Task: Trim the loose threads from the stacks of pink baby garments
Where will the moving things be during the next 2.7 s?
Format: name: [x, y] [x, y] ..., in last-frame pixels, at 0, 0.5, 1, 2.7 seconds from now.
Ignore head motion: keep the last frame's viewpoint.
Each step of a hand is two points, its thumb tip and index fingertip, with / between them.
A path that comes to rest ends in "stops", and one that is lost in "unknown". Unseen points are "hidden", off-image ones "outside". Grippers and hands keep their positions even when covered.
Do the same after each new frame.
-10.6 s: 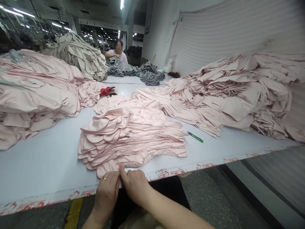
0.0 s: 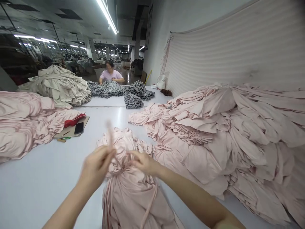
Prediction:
stack of plain pink baby garments: [131, 184] [131, 168] [125, 158] [127, 145]
pink fabric tie strip: [119, 159] [129, 158] [127, 162] [130, 148]
left hand: [125, 150]/[118, 158] [133, 157]/[131, 166] [129, 159]/[128, 165] unknown
right hand: [134, 157]/[132, 155] [134, 148]/[132, 147] [131, 159]/[123, 155] unknown

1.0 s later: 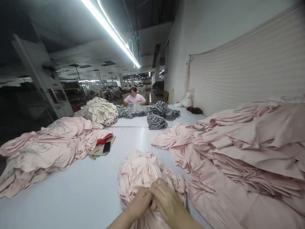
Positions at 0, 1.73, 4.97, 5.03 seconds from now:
stack of plain pink baby garments: [149, 188] [151, 171] hidden hidden
pink fabric tie strip: [152, 194] [155, 176] hidden hidden

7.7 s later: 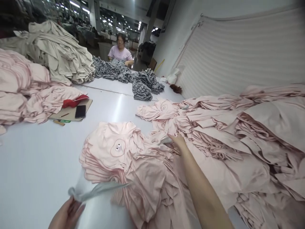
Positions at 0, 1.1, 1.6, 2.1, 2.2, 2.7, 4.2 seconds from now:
stack of pink tops with cartoon face: [117, 153] [125, 154] [125, 152] [126, 140] [126, 138] [126, 138] [117, 141]
bunch of pink baby pants: [155, 200] [135, 196] [136, 192] [136, 188] [134, 191] [146, 191] [100, 198]
grey fabric tie strip: [95, 190] hidden hidden hidden hidden [109, 172] hidden
left hand: [76, 193]/[79, 192] [123, 183]/[122, 174] unknown

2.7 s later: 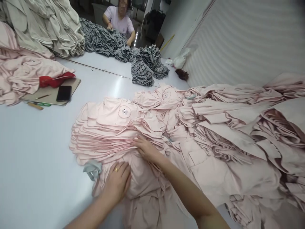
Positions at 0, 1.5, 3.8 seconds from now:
stack of pink tops with cartoon face: [114, 130] [105, 134] [89, 136]
bunch of pink baby pants: [136, 188] [79, 196] hidden
green thread snips: [44, 104] [44, 104] [95, 103]
wooden-handled tool: [35, 106] [35, 106] [93, 106]
left hand: [127, 177]/[131, 169] [124, 186]/[125, 174] unknown
right hand: [137, 148]/[129, 145] [125, 160]/[118, 150] [90, 110]/[91, 108]

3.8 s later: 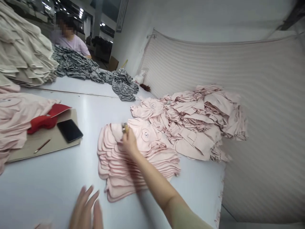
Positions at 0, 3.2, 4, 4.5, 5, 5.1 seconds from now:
stack of pink tops with cartoon face: [136, 159] outside outside stops
green thread snips: [124, 127] [174, 185] [186, 183] [178, 178] [182, 216] [174, 220]
wooden-handled tool: [127, 130] [202, 213] [215, 211] stops
right hand: [123, 135]/[120, 133] [174, 191]/[168, 184] [180, 183]/[176, 180] [178, 181]/[175, 180] [175, 218]/[172, 211] [168, 220]/[166, 217]

